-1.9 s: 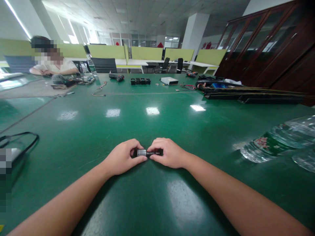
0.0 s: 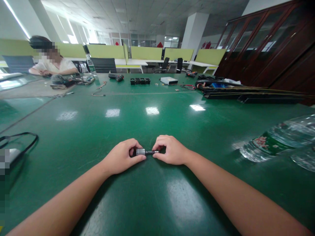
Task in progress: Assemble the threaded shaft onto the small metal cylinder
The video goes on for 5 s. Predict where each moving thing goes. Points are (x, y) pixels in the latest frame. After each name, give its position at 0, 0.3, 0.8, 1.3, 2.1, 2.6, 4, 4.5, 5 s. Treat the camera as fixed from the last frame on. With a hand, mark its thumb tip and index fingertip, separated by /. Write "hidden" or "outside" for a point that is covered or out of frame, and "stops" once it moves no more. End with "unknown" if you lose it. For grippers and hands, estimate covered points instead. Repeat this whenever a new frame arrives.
black threaded coil shaft: (157, 151) (160, 150) (163, 148) (153, 151) (151, 152) (152, 153) (154, 153) stops
right hand: (154, 156)/(155, 154) (156, 155)/(156, 153) (161, 151)/(161, 151) (156, 154)/(153, 152) (154, 155)/(148, 150) (150, 158)/(146, 154) (152, 157)/(149, 155) (152, 157)/(151, 155) (152, 155)/(152, 153)

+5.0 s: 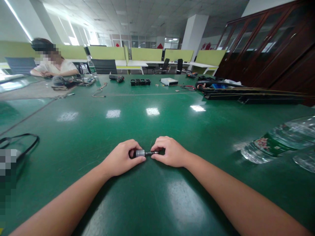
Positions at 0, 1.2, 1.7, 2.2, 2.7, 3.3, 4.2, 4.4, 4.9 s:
black threaded coil shaft: (156, 153) (160, 150) (163, 148) (151, 152) (151, 152) (152, 153) stops
right hand: (152, 157)/(152, 154) (158, 154)/(158, 152) (160, 152)/(160, 151) (156, 155)/(146, 146) (152, 156)/(148, 154) (150, 158)/(145, 154) (152, 157)/(147, 155) (152, 157)/(147, 155) (154, 157)/(150, 155)

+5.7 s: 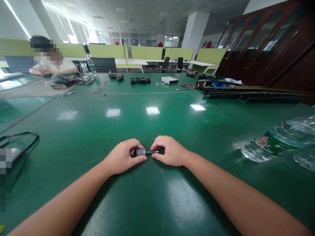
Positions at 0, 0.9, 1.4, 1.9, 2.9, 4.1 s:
black threaded coil shaft: (156, 151) (159, 149) (159, 150) (163, 147) (151, 152) (152, 153)
right hand: (154, 155)/(153, 153) (157, 154)/(157, 152) (157, 154)/(156, 153) (162, 150)/(161, 150) (153, 154)/(148, 150) (152, 156)/(147, 154)

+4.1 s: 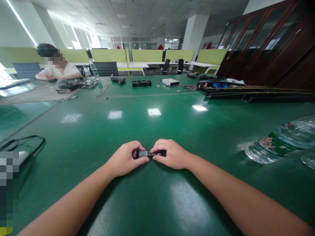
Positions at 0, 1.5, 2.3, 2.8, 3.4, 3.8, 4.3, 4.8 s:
black threaded coil shaft: (155, 155) (157, 154) (162, 152) (163, 151) (153, 155) stops
right hand: (154, 158)/(149, 156) (156, 158)/(155, 156) (161, 155)/(160, 154) (161, 154)/(161, 154) (156, 159)/(149, 151) (153, 159)/(149, 155) stops

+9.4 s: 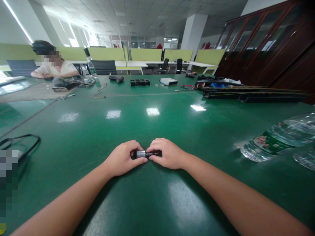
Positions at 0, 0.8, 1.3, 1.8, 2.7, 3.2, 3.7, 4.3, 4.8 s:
black threaded coil shaft: (152, 153) (153, 154) (153, 153) (157, 152) (162, 148) (150, 153) stops
right hand: (150, 158)/(146, 155) (153, 158)/(149, 157) (152, 157)/(151, 155) (154, 156)/(154, 154) (160, 151)/(159, 150) (155, 156)/(148, 152) (154, 155)/(147, 151) (152, 157)/(147, 154) (150, 157)/(145, 155)

